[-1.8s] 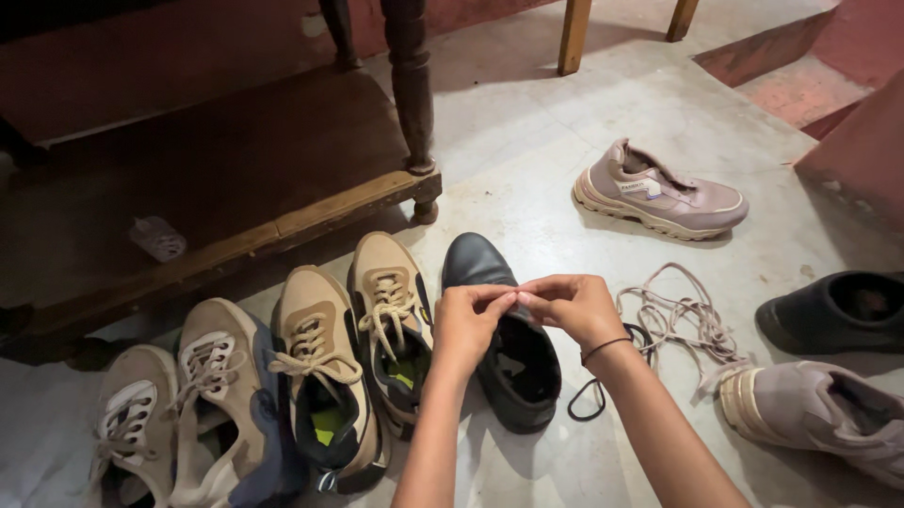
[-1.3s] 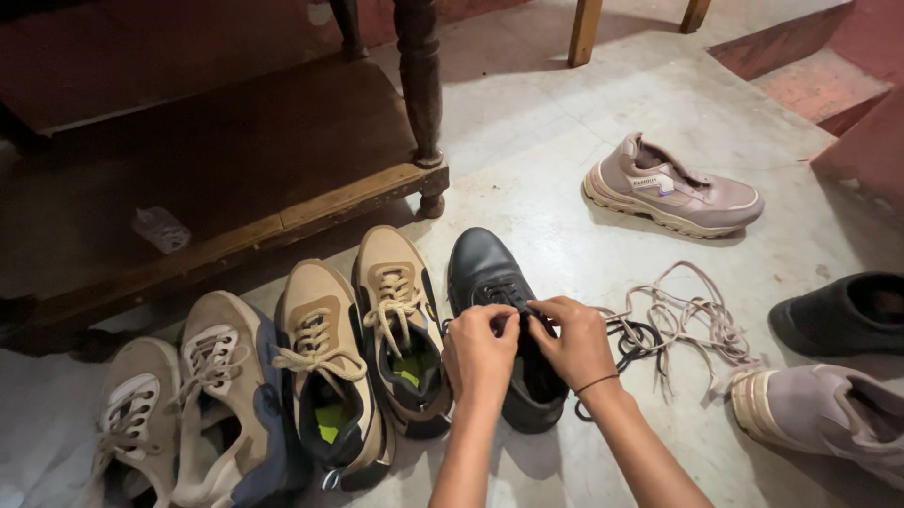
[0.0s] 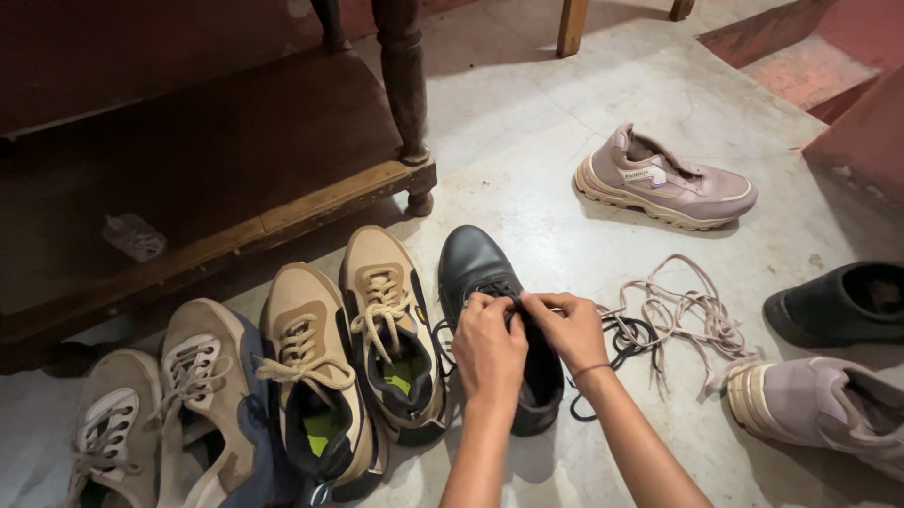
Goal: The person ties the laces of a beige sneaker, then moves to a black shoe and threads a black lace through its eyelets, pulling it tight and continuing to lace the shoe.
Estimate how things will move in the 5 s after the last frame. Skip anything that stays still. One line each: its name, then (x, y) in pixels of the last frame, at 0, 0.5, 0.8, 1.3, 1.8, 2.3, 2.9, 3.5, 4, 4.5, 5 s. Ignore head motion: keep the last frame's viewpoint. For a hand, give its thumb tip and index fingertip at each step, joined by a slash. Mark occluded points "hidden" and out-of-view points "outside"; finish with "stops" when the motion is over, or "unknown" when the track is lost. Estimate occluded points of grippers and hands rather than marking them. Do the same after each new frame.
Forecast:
black leather shoe: (499, 329) (499, 330) (500, 328) (499, 328) (502, 327) (502, 330) (530, 338) stops
black shoelace: (508, 296) (513, 300) (503, 299) (514, 300) (508, 295) (504, 299) (525, 300) (536, 270) (532, 259) (530, 257) (527, 250)
left hand: (516, 313)/(508, 304) (506, 330)/(472, 292) (513, 332)/(464, 301) (516, 337)/(461, 308) (516, 337)/(471, 312) (492, 314)/(481, 319) (488, 300)/(485, 279) (527, 201)/(540, 222) (498, 199)/(524, 219) (535, 214)/(549, 225) (503, 208)/(522, 223)
right hand: (526, 297)/(525, 298) (574, 306)/(586, 308) (534, 293)/(539, 282) (593, 317)/(596, 313) (558, 299)/(556, 296) (531, 301)/(532, 298) (556, 291)/(549, 296) (546, 276)/(544, 240) (536, 236)/(531, 228) (526, 253)/(513, 245) (559, 261)/(544, 244)

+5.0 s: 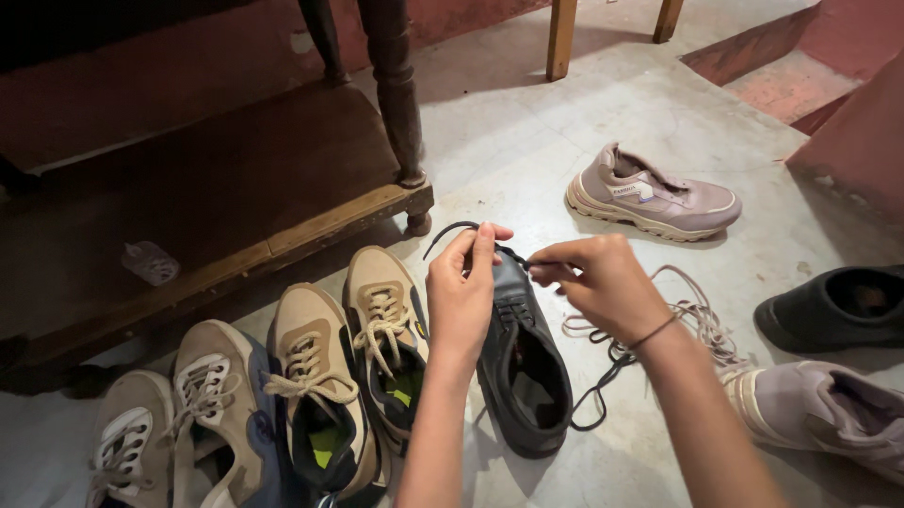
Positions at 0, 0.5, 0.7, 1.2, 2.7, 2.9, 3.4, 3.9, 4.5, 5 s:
black shoelace: (513, 265) (535, 264) (519, 297) (514, 322) (532, 319) (530, 308) (514, 321) (521, 316) (521, 313) (516, 321)
left hand: (488, 226)/(508, 239) (493, 252)/(490, 254) (427, 265)/(419, 269) (433, 296)/(392, 266) (496, 292)/(521, 314) (493, 295)/(511, 320) (485, 301)/(503, 326) (483, 299)/(499, 323) (460, 306)/(472, 310) (461, 303)/(468, 323)
right hand: (546, 274)/(531, 259) (613, 221)/(611, 235) (659, 244)/(659, 255) (622, 299)/(626, 301) (540, 334)/(547, 320) (548, 297)/(557, 288) (522, 326)/(512, 330) (540, 315)/(541, 320) (623, 262)/(623, 272) (598, 320)/(625, 314)

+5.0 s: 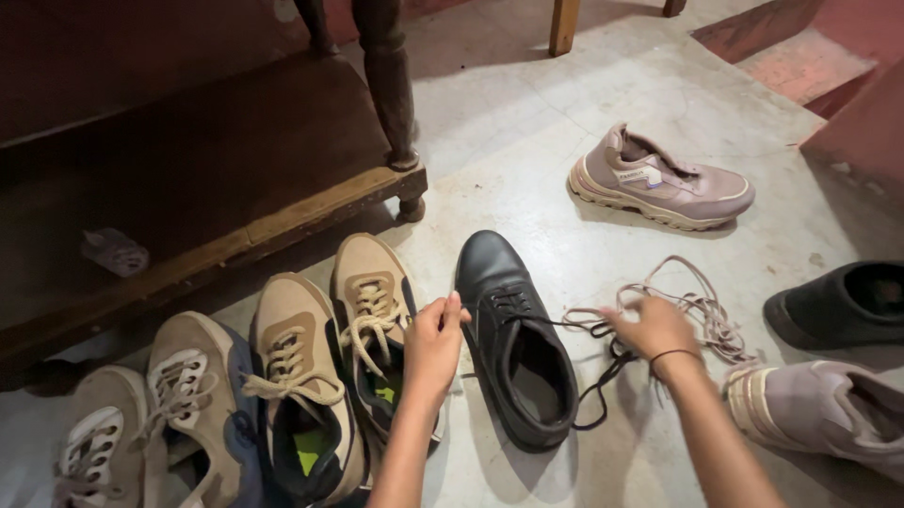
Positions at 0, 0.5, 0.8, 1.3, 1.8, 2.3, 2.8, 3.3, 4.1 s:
left hand: (459, 295)/(467, 316) (494, 286)/(509, 286) (506, 293)/(515, 282) (515, 308)/(513, 293) (506, 308)/(483, 264) (518, 307)/(481, 256) (509, 302)/(472, 251) (503, 285)/(496, 280) (486, 316)/(479, 327)
right hand: (603, 311)/(631, 305) (554, 339)/(560, 346) (556, 300)/(536, 299) (531, 292)/(542, 281) (509, 301)/(520, 298) (531, 286)/(526, 279) (523, 303)/(521, 300) (519, 307)/(533, 310) (555, 304)/(552, 303)

